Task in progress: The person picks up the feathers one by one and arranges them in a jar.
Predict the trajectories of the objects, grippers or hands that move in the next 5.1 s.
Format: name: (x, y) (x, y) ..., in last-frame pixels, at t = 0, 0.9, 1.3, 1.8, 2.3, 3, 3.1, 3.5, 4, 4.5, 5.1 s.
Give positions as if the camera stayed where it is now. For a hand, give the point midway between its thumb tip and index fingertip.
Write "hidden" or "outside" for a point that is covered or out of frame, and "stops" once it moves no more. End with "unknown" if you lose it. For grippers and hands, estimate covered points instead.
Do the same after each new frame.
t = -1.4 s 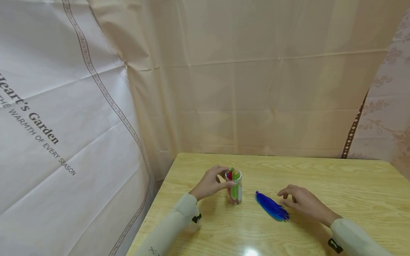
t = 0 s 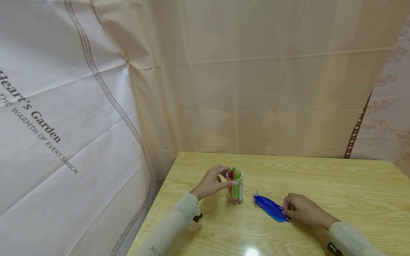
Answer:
dark blue feather: (270, 206) (272, 203) (273, 201) (273, 198) (272, 198) (272, 192) (272, 192) (272, 188) (271, 186) (270, 184) (268, 181)
right hand: (284, 211) (283, 199) (284, 196) (284, 195) (286, 196) (286, 190) (286, 190) (286, 187) (285, 184) (284, 182) (283, 181)

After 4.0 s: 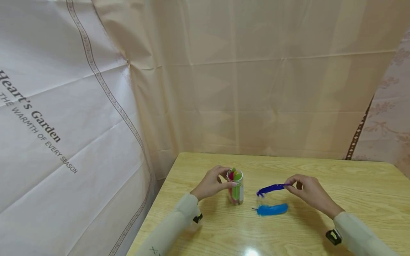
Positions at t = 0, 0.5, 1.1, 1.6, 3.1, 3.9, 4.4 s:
dark blue feather: (272, 188) (270, 186) (269, 183) (267, 181) (260, 170) (255, 170) (249, 171)
right hand: (285, 187) (284, 184) (283, 183) (282, 180) (275, 170) (270, 169) (263, 170)

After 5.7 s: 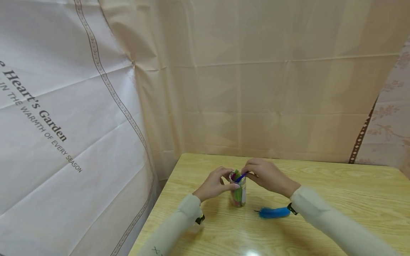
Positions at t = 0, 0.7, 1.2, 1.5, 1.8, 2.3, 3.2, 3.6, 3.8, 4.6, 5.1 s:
dark blue feather: (240, 179) (237, 189) (238, 192) stops
right hand: (244, 177) (237, 180) (243, 176) (250, 177) (257, 180) (272, 188) (286, 199) (286, 201) (286, 204) (286, 208) (285, 210)

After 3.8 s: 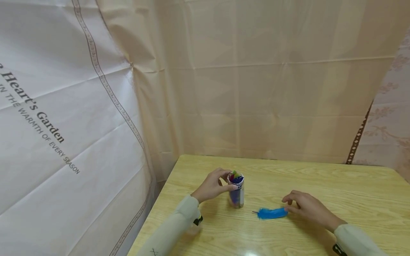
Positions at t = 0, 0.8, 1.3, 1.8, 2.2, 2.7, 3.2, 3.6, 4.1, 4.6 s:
light blue feather: (272, 213) (272, 213) (273, 213) (274, 214) (274, 214) (274, 211) (276, 209) (275, 206) (273, 198) (270, 193)
right hand: (284, 205) (284, 209) (283, 211) (283, 213) (285, 215) (285, 208) (285, 204) (285, 200) (284, 195) (282, 189)

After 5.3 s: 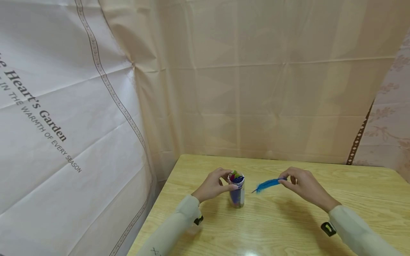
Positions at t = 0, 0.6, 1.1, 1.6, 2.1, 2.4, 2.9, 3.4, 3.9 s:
light blue feather: (268, 184) (264, 177) (263, 172) (260, 170) (253, 170) (249, 170) (243, 173) (237, 177) (235, 182)
right hand: (280, 181) (277, 175) (276, 170) (272, 169) (265, 168) (262, 168) (254, 171) (243, 174) (236, 179)

